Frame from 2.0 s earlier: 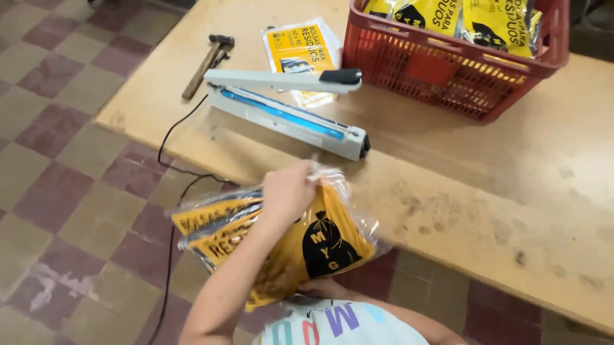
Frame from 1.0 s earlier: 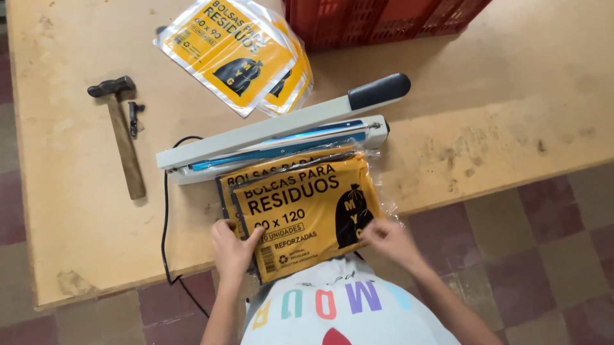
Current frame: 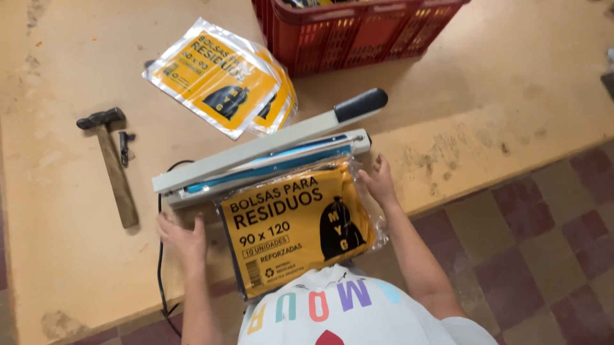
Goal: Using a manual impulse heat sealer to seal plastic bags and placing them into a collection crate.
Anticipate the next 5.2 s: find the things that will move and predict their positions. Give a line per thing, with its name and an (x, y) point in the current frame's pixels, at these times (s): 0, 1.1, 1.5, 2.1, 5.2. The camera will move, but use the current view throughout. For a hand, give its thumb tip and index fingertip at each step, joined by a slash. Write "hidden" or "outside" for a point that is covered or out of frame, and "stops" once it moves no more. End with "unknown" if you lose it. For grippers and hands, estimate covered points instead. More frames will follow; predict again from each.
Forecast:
stack of orange 90x120 bag packs: (297, 226) (297, 226) (281, 213) (251, 204) (324, 203)
white impulse heat sealer: (269, 163) (244, 139) stops
left hand: (203, 216)/(165, 213) (175, 201)/(166, 202) (234, 213)/(233, 215) (214, 209)/(201, 209) unknown
right hand: (354, 172)/(376, 153) (345, 141)/(351, 141) (328, 201)/(332, 197) (313, 200)/(315, 189) (310, 4)/(318, 3)

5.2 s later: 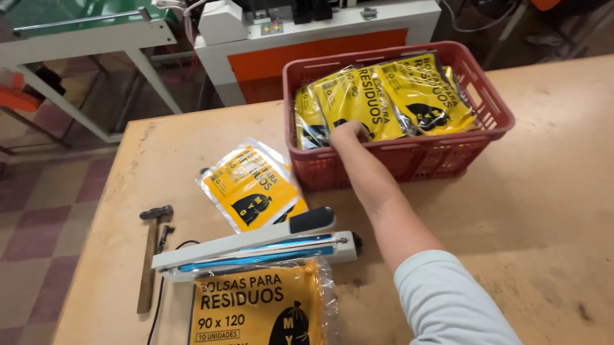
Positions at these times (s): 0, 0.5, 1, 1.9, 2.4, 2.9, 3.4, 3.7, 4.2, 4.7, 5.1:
yellow 60x90 bag pack: (360, 103) (321, 84) outside outside outside outside (255, 344) outside (257, 336) (256, 335) (259, 332)
right hand: (338, 140)/(348, 138) (352, 33)/(357, 36) (312, 335)/(292, 325) (290, 311)/(296, 299) (294, 281)/(299, 276) (295, 272)/(299, 273) (299, 276)/(299, 272) (294, 279)/(298, 271) (297, 269)/(304, 268) (298, 263)/(303, 263) (297, 260)/(304, 261)

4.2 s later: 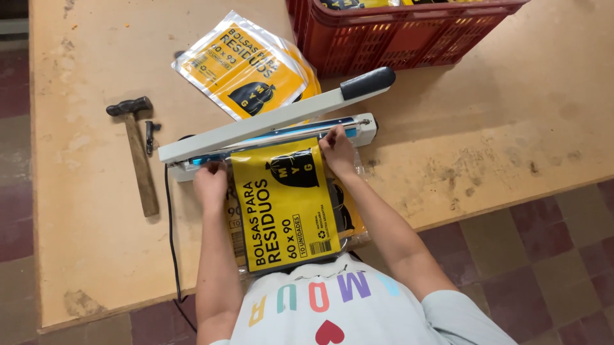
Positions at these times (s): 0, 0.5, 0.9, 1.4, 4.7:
white impulse heat sealer: (271, 134) (271, 134) (271, 134) (270, 138) (259, 141)
left hand: (225, 164)/(224, 166) (224, 164)/(218, 163) (225, 165)/(218, 169) (236, 169)/(222, 170) (252, 187)/(231, 178)
right hand: (320, 141)/(326, 139) (318, 137)/(323, 136) (317, 135)/(325, 134) (282, 97)/(302, 91) (299, 113)/(310, 108)

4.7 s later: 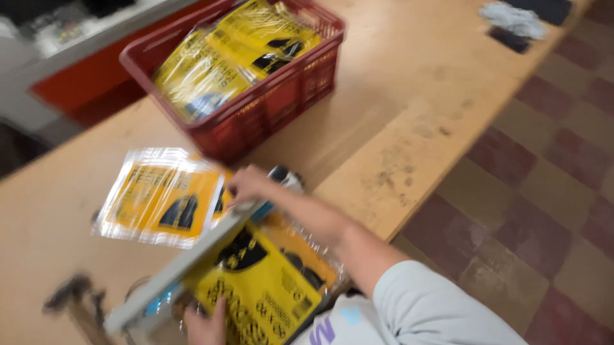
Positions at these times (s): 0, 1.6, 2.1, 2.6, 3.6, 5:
yellow 60x90 bag pack: (257, 287) (365, 189) stops
yellow 60x90 bag pack: (264, 38) (264, 38) (262, 28) (255, 42) (268, 300) (263, 294)
right hand: (226, 208)/(235, 197) (291, 75)/(293, 71) (268, 49)/(272, 55) outside (276, 239)/(280, 226) (208, 223)/(233, 218)

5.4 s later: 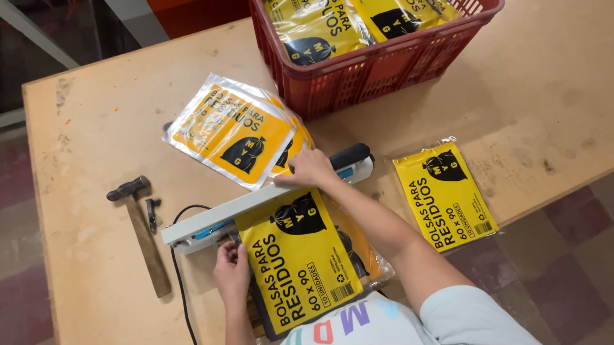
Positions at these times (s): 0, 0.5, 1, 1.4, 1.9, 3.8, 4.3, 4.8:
yellow 60x90 bag pack: (299, 261) (295, 257) (295, 257) (294, 259) (325, 249) (449, 191) stops
yellow 60x90 bag pack: (315, 29) (315, 29) (315, 29) (315, 29) (315, 29) (298, 22) (310, 9) (557, 139)
left hand: (242, 246)/(238, 245) (256, 260)/(245, 261) (262, 269)/(249, 270) (261, 270)/(252, 271) (299, 290)/(294, 281) unknown
right hand: (270, 179)/(300, 175) (268, 178)/(297, 174) (266, 179)/(296, 176) (283, 211)/(277, 192) (358, 242)/(352, 234) (330, 55)/(345, 41) outside (605, 57)/(610, 43)

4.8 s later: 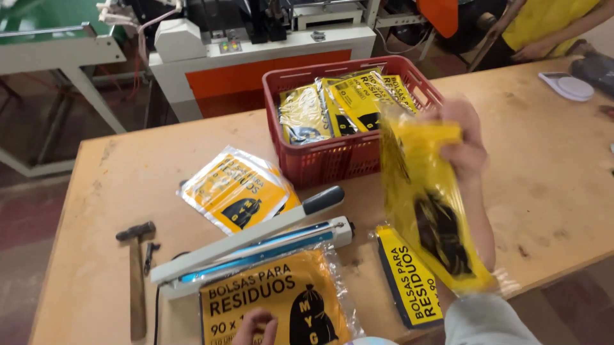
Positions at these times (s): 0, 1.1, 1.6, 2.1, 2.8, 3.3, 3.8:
yellow 60x90 bag pack: (434, 196) (281, 319) (279, 316) (275, 311) stops
left hand: (277, 318)/(276, 318) (244, 304)/(240, 301) (220, 281)/(222, 283) (216, 281)/(218, 282) (236, 300)/(230, 301) (247, 310)/(236, 306) (253, 315)/(239, 314)
right hand: (440, 146)/(446, 140) (293, 269)/(308, 262) (304, 240)/(310, 241) (255, 217)/(272, 211) (258, 231)/(282, 235) stops

